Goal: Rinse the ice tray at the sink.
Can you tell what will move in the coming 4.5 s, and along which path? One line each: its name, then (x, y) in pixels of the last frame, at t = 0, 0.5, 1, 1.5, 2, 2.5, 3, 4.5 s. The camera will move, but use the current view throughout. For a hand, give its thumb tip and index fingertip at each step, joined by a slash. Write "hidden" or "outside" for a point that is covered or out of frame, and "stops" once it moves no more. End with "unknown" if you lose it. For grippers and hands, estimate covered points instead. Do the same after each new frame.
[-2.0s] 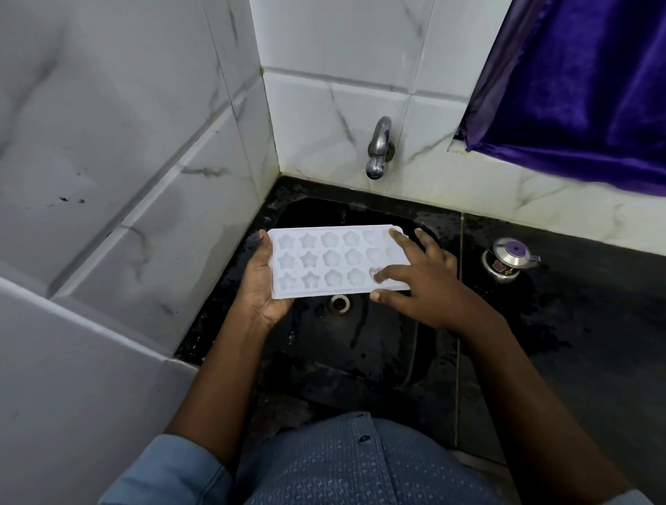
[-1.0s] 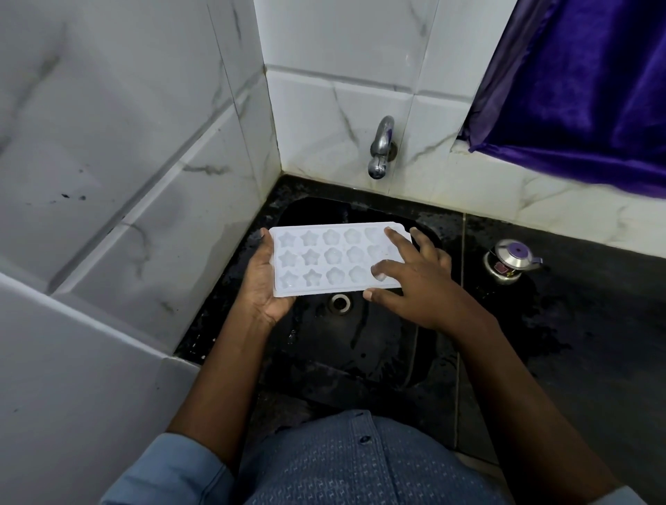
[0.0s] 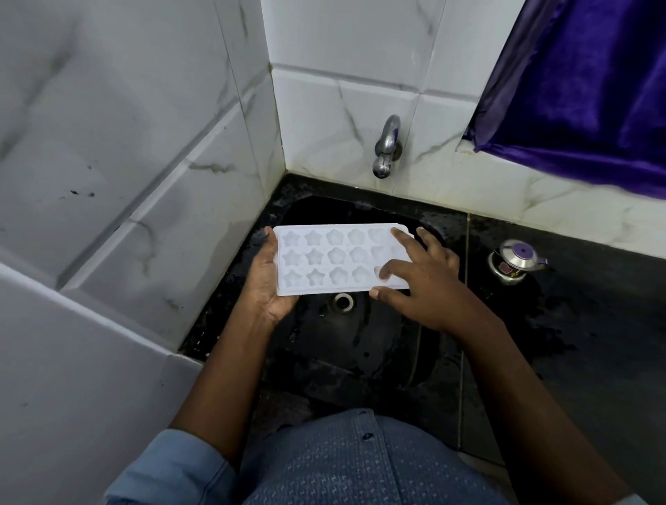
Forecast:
white ice tray: (344, 258) (347, 260) (349, 261) (350, 262) (356, 255) (350, 251) (355, 249) (363, 244)
left hand: (272, 229)/(315, 235) (272, 230)/(316, 237) (275, 232)/(320, 239) (276, 235)/(320, 240) (281, 227)/(326, 235) (276, 218)/(318, 227) (285, 211)/(326, 225) (291, 209)/(333, 221)
right hand: (371, 290)/(378, 281) (372, 291)/(379, 282) (354, 300)/(357, 285) (359, 295)/(361, 282) (365, 289)/(366, 278) (349, 286)/(357, 273) (326, 286)/(337, 271) (343, 274)/(351, 267)

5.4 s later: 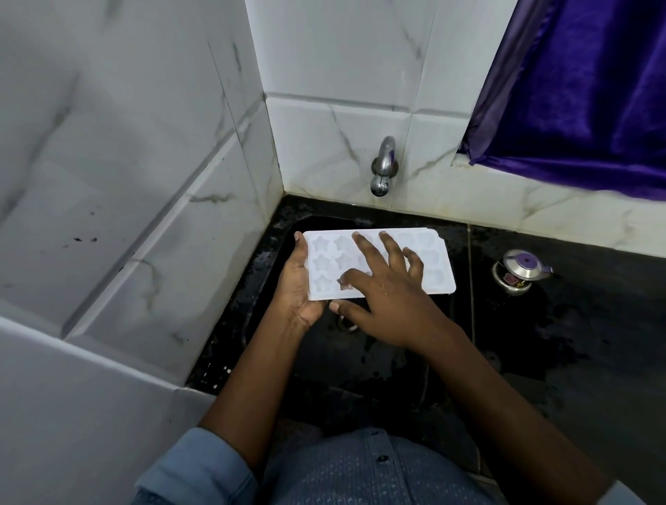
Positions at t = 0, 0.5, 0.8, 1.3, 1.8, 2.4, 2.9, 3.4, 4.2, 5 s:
white ice tray: (378, 263) (370, 263) (372, 264) (374, 266) (373, 265) (371, 264) (370, 267) (369, 266) (372, 269) (369, 278)
left hand: (302, 232)/(345, 244) (299, 234)/(340, 244) (302, 233)/(343, 244) (306, 234)/(346, 244) (306, 232)/(345, 243) (304, 234)/(344, 243) (300, 236)/(341, 244) (298, 236)/(337, 243) (303, 236)/(343, 249) (302, 246)/(342, 258)
right hand: (335, 303)/(342, 288) (332, 301)/(336, 285) (332, 300)/(337, 285) (332, 299)/(339, 286) (334, 301)/(338, 284) (333, 300)/(338, 285) (345, 292)/(359, 283) (346, 292)/(356, 289) (327, 306)/(336, 295) (317, 307)/(322, 293)

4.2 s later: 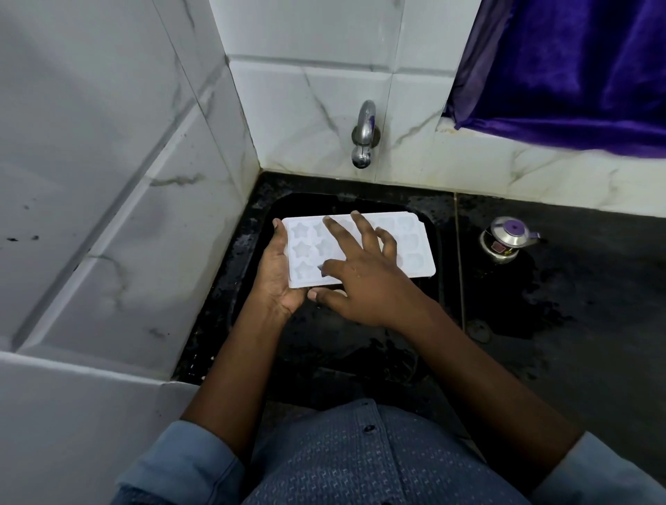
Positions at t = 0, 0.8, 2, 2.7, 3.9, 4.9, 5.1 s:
white ice tray: (358, 248) (354, 257) (353, 264) (335, 268) (360, 202) (349, 211) (345, 217)
left hand: (281, 217)/(326, 228) (281, 227)/(325, 238) (278, 238)/(316, 243) (260, 242)/(300, 245) (277, 214)/(282, 196) (273, 235)/(272, 212) (273, 239)/(272, 215)
right hand: (312, 291)/(321, 278) (301, 292)/(306, 277) (279, 299)/(295, 301) (404, 240)/(407, 249) (440, 200)/(442, 187) (427, 216)/(425, 212) (420, 220)/(418, 218)

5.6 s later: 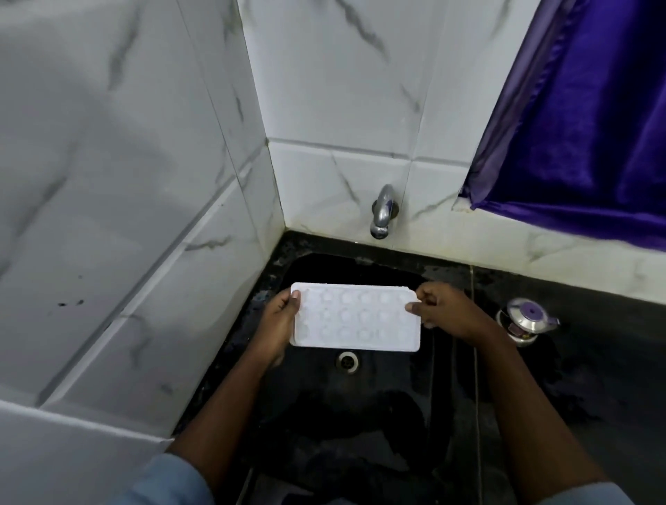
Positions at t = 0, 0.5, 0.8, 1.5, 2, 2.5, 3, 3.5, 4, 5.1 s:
white ice tray: (356, 317) (353, 303) (359, 291) (358, 284) (384, 287) (413, 275) (363, 257) (330, 276) (364, 292) (362, 293)
left hand: (298, 292)/(310, 293) (302, 286)/(314, 289) (304, 278)/(322, 286) (300, 268)/(318, 277) (329, 270)/(345, 278) (356, 256)/(382, 265) (303, 234)/(332, 245) (282, 262)/(297, 268) (316, 274)/(342, 287) (303, 277)/(335, 289)
right hand: (406, 306)/(419, 310) (382, 227)/(377, 232) (380, 228)/(384, 233) (385, 220)/(387, 236) (433, 270)/(432, 283) (458, 262)/(459, 278) (411, 248)/(414, 260) (379, 265)/(380, 273) (412, 276)/(410, 283) (387, 233)/(386, 234)

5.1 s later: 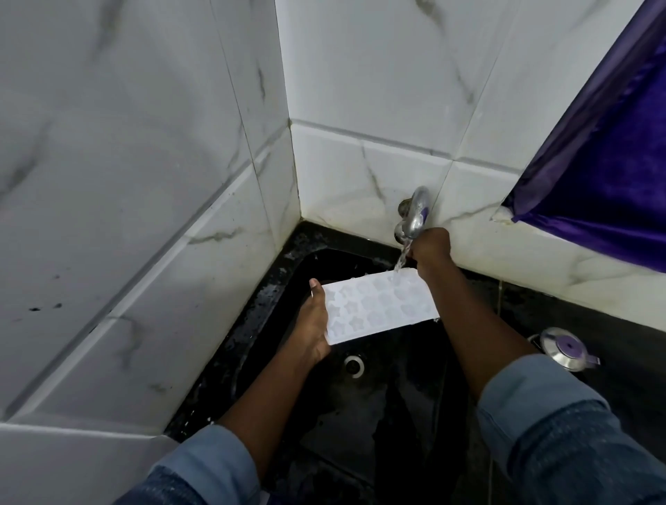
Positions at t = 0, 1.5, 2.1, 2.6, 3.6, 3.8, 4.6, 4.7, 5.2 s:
white ice tray: (379, 303) (366, 305) (381, 303) (383, 301) (359, 301) (361, 303) (390, 299) (395, 303) (410, 301)
left hand: (316, 280)/(349, 295) (297, 285)/(342, 297) (316, 288)/(355, 301) (322, 289)/(351, 296) (299, 284)/(336, 292) (301, 284)/(342, 292) (405, 293)/(407, 288) (409, 299)/(408, 287) (362, 281)/(366, 279)
right hand: (414, 239)/(412, 241) (369, 308)/(382, 280) (332, 341)/(332, 302) (315, 337)/(327, 287) (363, 299)/(381, 269) (336, 323)/(351, 281) (390, 305)/(397, 287) (409, 298)/(410, 288) (448, 306)/(446, 306)

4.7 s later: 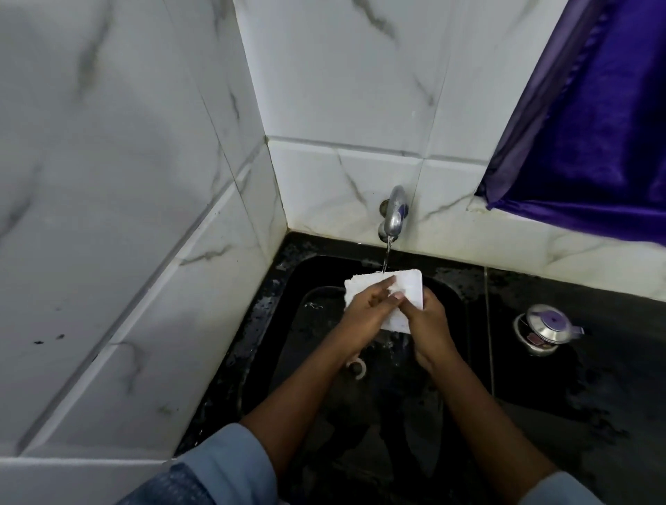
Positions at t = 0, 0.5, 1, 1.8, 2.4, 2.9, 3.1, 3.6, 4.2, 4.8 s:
white ice tray: (385, 299) (401, 296) (408, 299) (344, 287) (417, 291) (390, 279) (360, 277) (341, 284) (408, 294) (372, 294)
left hand: (398, 294)/(396, 283) (352, 282)/(356, 280) (358, 285)/(361, 280) (297, 282)/(295, 278) (366, 277)/(363, 262) (337, 269)/(334, 254) (308, 276)/(302, 260) (286, 285)/(281, 278) (355, 279)/(350, 271) (323, 283)/(322, 281)
right hand: (398, 293)/(398, 283) (437, 296)/(435, 297) (443, 305)/(450, 307) (383, 290)/(389, 286) (463, 295)/(461, 303) (435, 288)/(433, 295) (406, 287)/(405, 287) (387, 292)/(392, 281) (462, 299)/(463, 299) (424, 289)/(425, 297)

